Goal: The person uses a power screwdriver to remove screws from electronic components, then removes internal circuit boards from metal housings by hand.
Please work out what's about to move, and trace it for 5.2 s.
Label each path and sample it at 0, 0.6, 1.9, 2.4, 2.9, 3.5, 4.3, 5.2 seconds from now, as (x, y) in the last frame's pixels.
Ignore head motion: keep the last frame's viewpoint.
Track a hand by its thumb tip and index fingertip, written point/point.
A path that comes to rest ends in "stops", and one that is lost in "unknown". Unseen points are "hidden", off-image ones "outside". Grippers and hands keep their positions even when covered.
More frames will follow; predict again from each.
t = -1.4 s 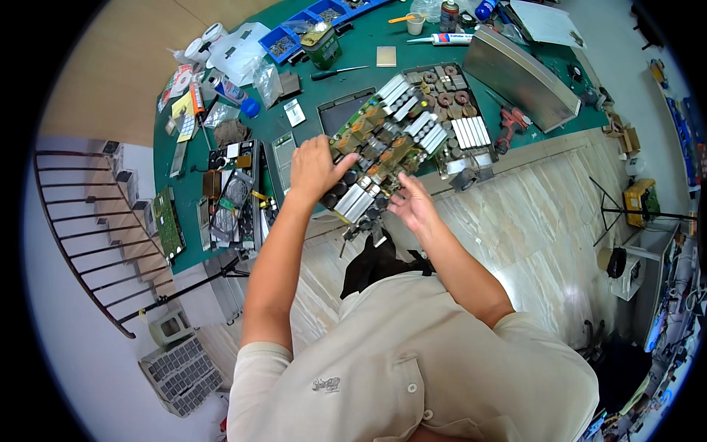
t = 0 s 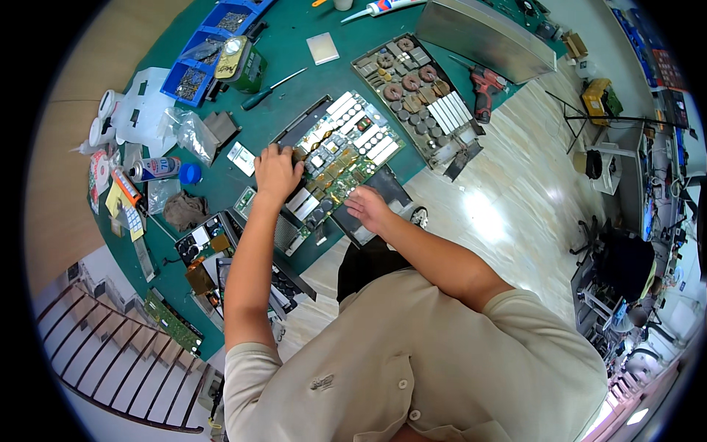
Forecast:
left hand: (300, 164)/(290, 151) (390, 208)/(384, 200) (428, 171)/(417, 161) (420, 164)/(416, 164) (422, 163)/(419, 164) (425, 165)/(422, 165) (428, 164)/(427, 163) (433, 165)/(431, 162)
right hand: (350, 191)/(352, 186) (469, 153)/(465, 137) (452, 112)/(434, 99) (454, 112)/(435, 98) (459, 119)/(434, 98) (450, 117)/(434, 100) (397, 104)/(390, 96) (389, 95)/(387, 96)

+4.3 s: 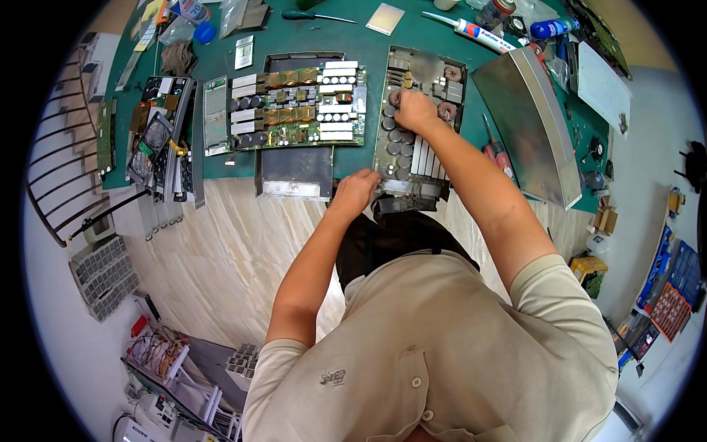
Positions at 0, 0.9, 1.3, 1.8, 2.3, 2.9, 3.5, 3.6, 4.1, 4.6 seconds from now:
dusty circuit board with copper ring coils: (418, 122) (420, 120) (422, 122) (422, 122) (425, 122) (447, 129) (449, 129) (454, 131) (454, 139) (450, 159)
left hand: (375, 181)/(376, 179) (379, 185)/(379, 182) (381, 188)/(382, 183) (389, 192)/(389, 188) (399, 212)/(406, 206) (433, 222)/(439, 216) (440, 230)/(450, 221) (424, 229)/(440, 219) (290, 97)/(306, 67) (291, 97)/(309, 88)
right hand: (399, 112)/(402, 101) (401, 100)/(399, 99) (406, 103)/(397, 97) (411, 104)/(400, 91) (423, 114)/(413, 91) (455, 125)/(455, 93) (433, 142)/(457, 131) (443, 143)/(460, 134) (455, 155)/(465, 144) (454, 180)/(459, 171)

